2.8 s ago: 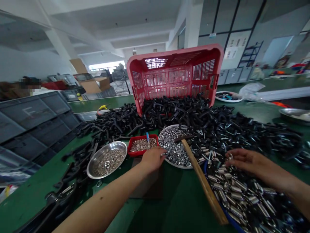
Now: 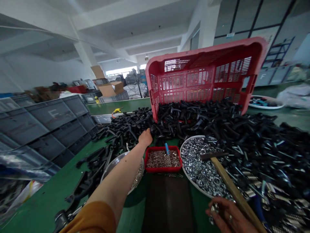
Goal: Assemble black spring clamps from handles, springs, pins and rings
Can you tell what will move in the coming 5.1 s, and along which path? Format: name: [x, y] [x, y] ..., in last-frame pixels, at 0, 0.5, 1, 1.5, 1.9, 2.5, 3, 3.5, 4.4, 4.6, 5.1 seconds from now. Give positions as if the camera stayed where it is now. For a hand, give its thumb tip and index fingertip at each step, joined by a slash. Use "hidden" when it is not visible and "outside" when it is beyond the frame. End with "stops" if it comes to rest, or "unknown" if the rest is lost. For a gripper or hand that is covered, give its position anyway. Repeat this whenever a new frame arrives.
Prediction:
silver coil spring: hidden hidden hidden [213, 202] [240, 202] [256, 210] [222, 210] [204, 201] [186, 185] [180, 187] [175, 184]
small silver ring: hidden hidden hidden [205, 214] [230, 212] [245, 218] [216, 219] [200, 211] hidden hidden hidden
black plastic clamp handle: hidden hidden [145, 140] [176, 194] [211, 199] [232, 211] [198, 225] outside [178, 207] [178, 210] [174, 213]
left hand: [151, 137]/[151, 132] [163, 140]/[161, 137] [148, 149]/[151, 139] [183, 192]/[183, 196] [208, 223]/[208, 198] [237, 228]/[236, 218] [214, 223]/[207, 217] outside/[202, 226] [176, 184]/[184, 197] [176, 185]/[184, 199] [177, 185]/[181, 194]

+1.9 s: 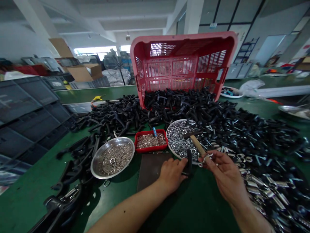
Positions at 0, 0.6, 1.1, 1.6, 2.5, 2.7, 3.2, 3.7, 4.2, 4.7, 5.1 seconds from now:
silver coil spring: [207, 157] [216, 161] [196, 163] [185, 162] [171, 155] [167, 157] [163, 156] [161, 157] [163, 157] [159, 155] [157, 153]
small silver ring: [201, 164] [210, 167] [192, 169] [182, 168] hidden hidden hidden hidden hidden hidden hidden
black plastic clamp handle: [189, 163] [203, 167] [180, 179] [172, 185] [165, 171] [165, 173] [162, 175] [160, 175] [160, 176] [153, 168] [153, 166]
black clamp jaw with metal insert: hidden hidden hidden hidden hidden hidden hidden [203, 140] [166, 158] [155, 172] [156, 171]
left hand: [187, 178]/[187, 162] [205, 175]/[204, 170] [191, 174]/[186, 173] [183, 182]/[182, 178] [164, 157]/[170, 164] [164, 157]/[170, 165] [165, 156]/[168, 162] [161, 155]/[167, 161] [160, 157]/[167, 165] [150, 167]/[160, 173] [151, 167]/[160, 171]
right hand: [207, 158]/[208, 153] [217, 161]/[217, 156] [197, 165]/[196, 158] [184, 165]/[183, 160] [174, 155]/[174, 154] [169, 161]/[166, 156] [193, 140]/[192, 139] [204, 141]/[203, 139] [171, 158]/[169, 152] [161, 189]/[146, 179] [161, 179]/[155, 174]

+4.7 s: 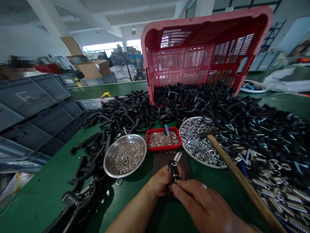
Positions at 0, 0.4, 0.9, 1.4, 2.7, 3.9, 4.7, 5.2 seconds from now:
wooden-handled hammer: [232, 167] [232, 167] [232, 167] [232, 167] [232, 167] [233, 166] [245, 173] [223, 192]
silver coil spring: [178, 157] [175, 155] [175, 151] [176, 154] hidden [184, 170] stops
black plastic clamp handle: [171, 172] [174, 169] [171, 167] [167, 174] [175, 185] [173, 174] [173, 174] [172, 178]
black clamp jaw with metal insert: [175, 178] [175, 176] [184, 164] [185, 165] [180, 177] [175, 172] stops
small metal pin: hidden hidden hidden hidden hidden [164, 147] [176, 162] hidden
left hand: [168, 172]/[178, 177] [170, 172]/[178, 174] [179, 159]/[182, 159] [180, 159]/[181, 161] [185, 193]/[178, 175] [167, 142]/[164, 144] [178, 160]/[175, 159] [177, 185]/[171, 159]
right hand: [184, 199]/[166, 187] [184, 187]/[176, 181] [185, 168]/[184, 164] [184, 164]/[185, 164] [187, 171]/[181, 166] [229, 168]/[229, 159] [238, 188]/[235, 165] [231, 215]/[220, 188]

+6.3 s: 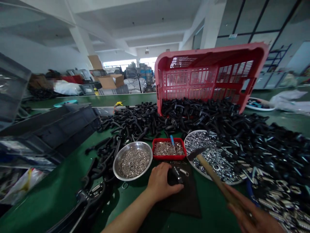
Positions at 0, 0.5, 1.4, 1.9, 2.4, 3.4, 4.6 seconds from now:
wooden-handled hammer: [216, 179] [242, 191] stops
silver coil spring: [184, 172] [220, 172] [205, 169] [200, 176] [197, 182] [191, 190] [182, 177]
black plastic clamp handle: [171, 175] [203, 176] [200, 180] [198, 194] [194, 198] [195, 222] [173, 182]
black clamp jaw with metal insert: [178, 175] [212, 181] [197, 176] [190, 180] [187, 186] [185, 197] [178, 185]
black plastic clamp handle: hidden hidden [166, 139] [180, 176] [179, 178] [185, 187] [176, 171]
left hand: [182, 186]/[172, 168] [220, 199]/[202, 169] [171, 139]/[172, 137] [183, 166]/[186, 173] [185, 169]/[186, 175] [185, 179]/[185, 195] [184, 203]/[174, 168]

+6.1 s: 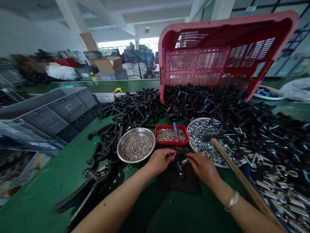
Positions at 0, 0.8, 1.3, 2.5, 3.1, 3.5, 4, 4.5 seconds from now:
wooden-handled hammer: [234, 168] [234, 168] [234, 168] [234, 168] [215, 175] [225, 171] [236, 165] [236, 165]
silver coil spring: [185, 162] [185, 161] [186, 161] [185, 162] [185, 161] [184, 161] [186, 164] [184, 154]
black plastic clamp handle: [170, 168] [170, 168] [170, 168] [176, 166] [175, 165] [174, 166] [174, 170] [173, 174]
black clamp jaw with metal insert: [180, 172] [180, 172] [180, 172] [180, 170] [180, 169] [179, 168] [179, 169] [178, 154]
black plastic clamp handle: [177, 158] [177, 158] [177, 158] [180, 157] [179, 157] [179, 155] [179, 159] [168, 158]
left hand: [173, 157]/[176, 153] [178, 157]/[181, 156] [174, 157]/[178, 152] [185, 183]/[180, 151] [185, 184]/[179, 152] [185, 184]/[179, 152] [182, 179]/[177, 160] [174, 139]/[177, 157]
right hand: [189, 158]/[185, 155] [191, 160]/[189, 160] [191, 160]/[188, 158] [231, 175]/[233, 168] [240, 216]/[233, 191] [238, 197]/[232, 171] [208, 170]/[199, 156] [186, 153]/[183, 151]

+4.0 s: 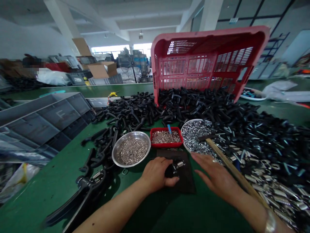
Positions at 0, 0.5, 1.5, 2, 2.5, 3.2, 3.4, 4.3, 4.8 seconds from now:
silver coil spring: [181, 164] [179, 155] [176, 156] [177, 156] [175, 158] [175, 158] [176, 156] [171, 154] [175, 158]
black plastic clamp handle: [170, 171] [169, 175] [166, 175] stops
black clamp jaw with metal insert: [175, 170] [173, 155] [170, 156] stops
black plastic clamp handle: [174, 161] [164, 159] [164, 155] stops
blue-handled pick tool: [170, 131] [170, 131] [184, 127] [188, 150] [184, 154] [179, 149] [186, 150] [175, 148] [185, 152]
left hand: [178, 179]/[173, 161] [169, 141]/[172, 158] [168, 153]/[165, 148] stops
right hand: [201, 169]/[193, 156] [181, 154]/[179, 152] [180, 132]/[181, 129] [181, 151]/[184, 149] [176, 154]/[180, 152] [175, 151]/[178, 150] [179, 151]/[184, 150] [172, 152]/[175, 148] [178, 155]/[182, 151]

